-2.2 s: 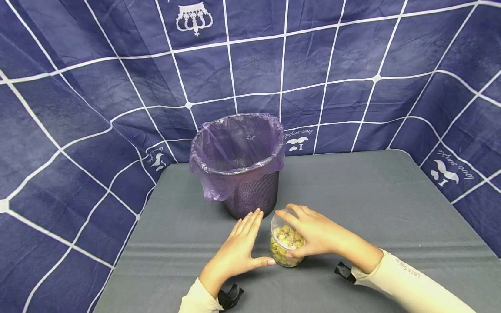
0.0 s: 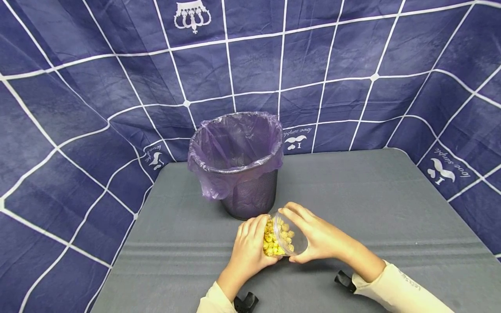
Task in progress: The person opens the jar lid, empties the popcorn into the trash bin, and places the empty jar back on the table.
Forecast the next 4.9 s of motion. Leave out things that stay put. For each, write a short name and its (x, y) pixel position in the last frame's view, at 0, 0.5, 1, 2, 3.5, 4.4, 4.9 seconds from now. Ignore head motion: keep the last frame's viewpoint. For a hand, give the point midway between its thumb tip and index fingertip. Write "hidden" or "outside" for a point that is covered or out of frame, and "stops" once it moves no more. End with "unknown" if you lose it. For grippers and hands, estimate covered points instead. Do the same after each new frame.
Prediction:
right hand: (283, 237) (282, 225) (283, 232) (282, 227) (284, 236) (286, 238) (289, 242)

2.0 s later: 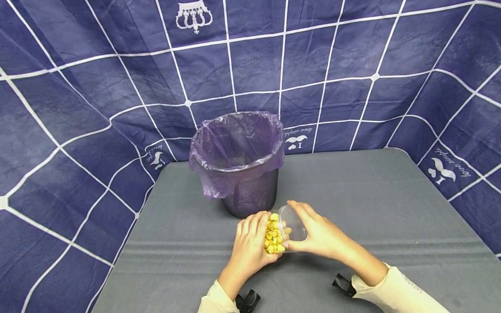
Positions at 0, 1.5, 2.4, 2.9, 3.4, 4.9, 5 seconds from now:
clear round plastic lid: (294, 226) (296, 231) (298, 233) (299, 234) (307, 227) (346, 225) (346, 225)
right hand: (283, 226) (285, 235) (287, 237) (290, 240) (299, 232) (332, 217) (330, 206)

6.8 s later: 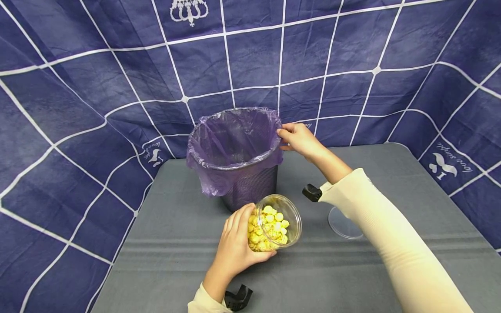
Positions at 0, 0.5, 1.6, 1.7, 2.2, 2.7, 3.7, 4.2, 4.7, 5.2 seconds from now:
clear plastic jar: (272, 225) (257, 211) (221, 121) (219, 113) (213, 96) (209, 93) (206, 86) (208, 89) (211, 82) (217, 73)
yellow popcorn: (268, 229) (256, 213) (219, 133) (217, 127) (212, 107) (209, 103) (237, 145) (252, 190) stops
left hand: (262, 232) (243, 219) (209, 128) (206, 120) (204, 97) (203, 95) (215, 88) (219, 91) (206, 77) (207, 80)

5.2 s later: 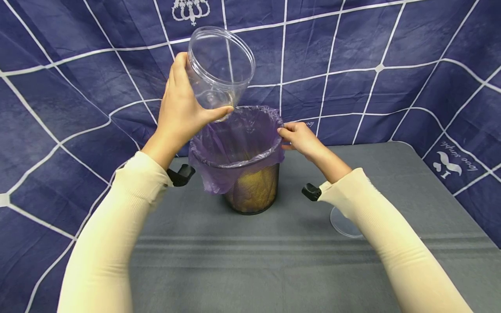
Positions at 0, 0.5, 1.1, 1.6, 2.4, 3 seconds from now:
clear plastic jar: (218, 72) (240, 103) (267, 155) (277, 186) (284, 218) (283, 226)
left hand: (207, 79) (230, 109) (256, 163) (267, 191) (276, 223) (275, 231)

